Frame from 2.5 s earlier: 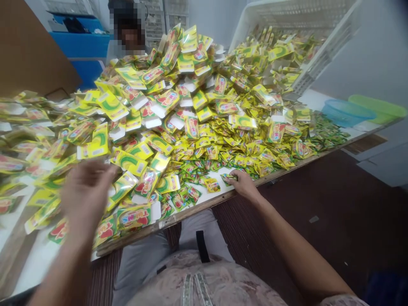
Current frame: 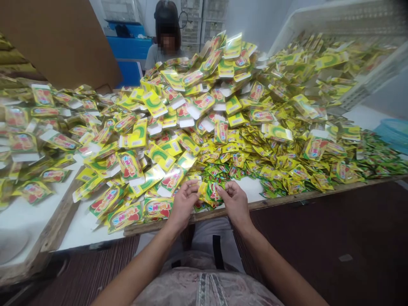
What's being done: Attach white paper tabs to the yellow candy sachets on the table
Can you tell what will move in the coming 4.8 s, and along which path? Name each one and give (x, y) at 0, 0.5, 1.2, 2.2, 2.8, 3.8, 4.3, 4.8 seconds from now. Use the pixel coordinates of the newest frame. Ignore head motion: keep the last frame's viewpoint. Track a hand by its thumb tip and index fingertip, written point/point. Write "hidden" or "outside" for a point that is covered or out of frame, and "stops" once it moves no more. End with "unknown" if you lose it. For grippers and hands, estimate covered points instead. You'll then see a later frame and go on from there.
yellow candy box with white flap: (171, 181) (171, 181) (178, 171) (202, 197) (205, 202) (206, 203) (205, 207) (204, 212)
bunch of small yellow and green sachets: (210, 193) (213, 189) (220, 186) (226, 178) (228, 183) (223, 185) (220, 191) (219, 191)
left hand: (203, 191)/(198, 182) (212, 188)/(204, 181) (180, 176)/(178, 159) (205, 191)/(198, 185) (209, 193)/(203, 190) (209, 194)/(204, 193) (212, 198)/(205, 194) (211, 202)/(206, 196)
right hand: (216, 185)/(225, 194) (217, 182)/(223, 193) (213, 185)/(214, 184) (220, 176)/(220, 177) (221, 183)/(220, 183) (219, 187)/(220, 186) (220, 182)/(222, 186) (216, 190)/(220, 191)

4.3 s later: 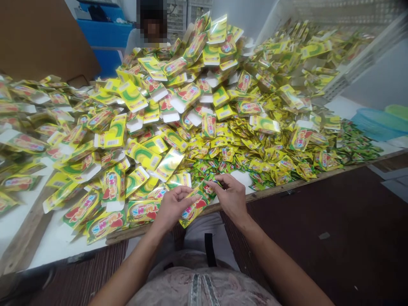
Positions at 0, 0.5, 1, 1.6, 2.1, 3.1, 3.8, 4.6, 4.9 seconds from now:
yellow candy box with white flap: (144, 211) (144, 211) (144, 211) (144, 211) (144, 211) (144, 211) (144, 211) (144, 211) (155, 200)
bunch of small green candy sachets: hidden hidden hidden hidden hidden (202, 174) (218, 164) (194, 194) (203, 193)
left hand: (200, 197)/(194, 193) (199, 202)/(194, 195) (201, 202)/(198, 194) (201, 203)/(199, 193) (203, 205)/(201, 196) unknown
right hand: (208, 180)/(210, 184) (204, 189)/(209, 188) (207, 193)/(217, 195) (209, 201)/(208, 199) (202, 204)/(198, 207) (206, 174)/(200, 166) (221, 164)/(217, 167) (197, 188)/(197, 185) (197, 191)/(197, 190)

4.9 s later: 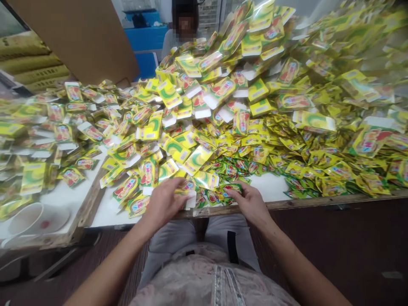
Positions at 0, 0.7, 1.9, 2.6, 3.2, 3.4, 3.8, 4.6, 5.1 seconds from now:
yellow candy box with white flap: (185, 190) (203, 191) (216, 208) (214, 212) hidden hidden hidden hidden hidden
yellow candy box with white flap: (207, 179) (207, 179) (207, 179) (207, 179) (207, 179) (207, 179) (216, 179) (220, 168) (223, 184)
bunch of small green candy sachets: (231, 191) (231, 178) (228, 188) hidden hidden hidden hidden hidden hidden
bunch of small yellow and green sachets: hidden hidden hidden hidden hidden hidden (256, 179) (263, 163) (240, 170)
left hand: (192, 196)/(190, 182) (204, 188)/(197, 185) (213, 194)/(216, 185) (216, 194)/(218, 185) unknown
right hand: (225, 188)/(224, 188) (230, 178)/(228, 173) (227, 187)/(228, 186) (215, 203)/(214, 203) (238, 170)/(235, 164) (230, 175)/(230, 164) (251, 181)/(253, 174) (262, 163)/(262, 164) (241, 174)/(245, 175)

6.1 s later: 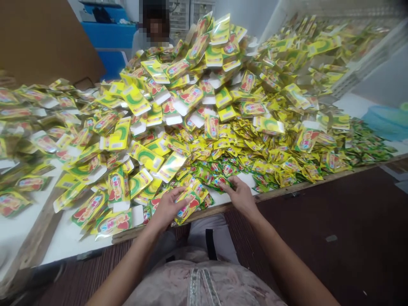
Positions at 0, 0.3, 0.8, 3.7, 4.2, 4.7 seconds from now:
small green candy sachet: (222, 182) (207, 191) (203, 192) hidden hidden hidden
right hand: (218, 184)/(223, 186) (208, 186)/(208, 187) (198, 190)/(200, 189) (201, 190)/(202, 182) (204, 189)/(202, 184) (186, 181)/(190, 172)

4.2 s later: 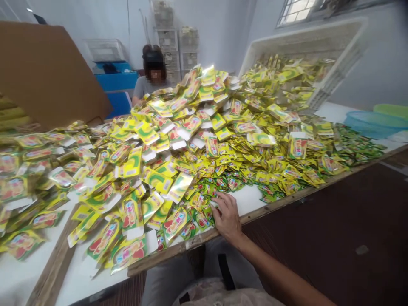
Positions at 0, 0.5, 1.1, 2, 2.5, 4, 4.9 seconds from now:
yellow candy box with white flap: (176, 222) (176, 222) (184, 220) (198, 218) (200, 214) (197, 225) (193, 232)
bunch of small yellow and green sachets: hidden hidden (220, 191) (211, 192) (226, 194) (205, 206) hidden
right hand: (215, 206)/(212, 201) (196, 200)/(198, 191) (219, 190)/(221, 189) (211, 194)/(211, 188) (224, 193)/(223, 189) (207, 209)/(208, 201) (199, 225)/(193, 202)

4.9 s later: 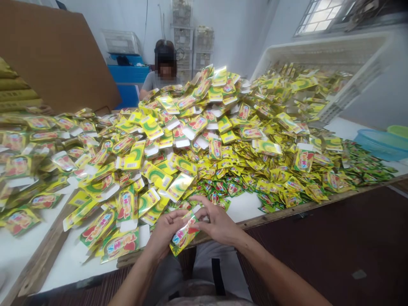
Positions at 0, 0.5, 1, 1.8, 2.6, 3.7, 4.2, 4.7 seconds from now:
yellow candy box with white flap: (186, 232) (151, 210) hidden hidden hidden hidden hidden hidden
yellow candy box with white flap: hidden hidden hidden (197, 188) (197, 188) (197, 188) (189, 190) (199, 211)
bunch of small yellow candy sachets: hidden hidden (212, 170) (227, 208) (220, 208) (213, 209) (202, 210) (209, 195)
left hand: (190, 219)/(190, 213) (149, 200)/(145, 194) (169, 196)/(167, 197) (202, 204)/(199, 209) (207, 211)/(202, 205) (201, 203)/(194, 209) (195, 199)/(190, 193) (208, 222)/(202, 207)
right hand: (193, 226)/(190, 202) (188, 215)/(185, 190) (217, 173)/(210, 169) (225, 206)/(227, 205) (217, 209)/(220, 206) (211, 204)/(210, 205) (199, 216)/(195, 216) (205, 195)/(210, 201)

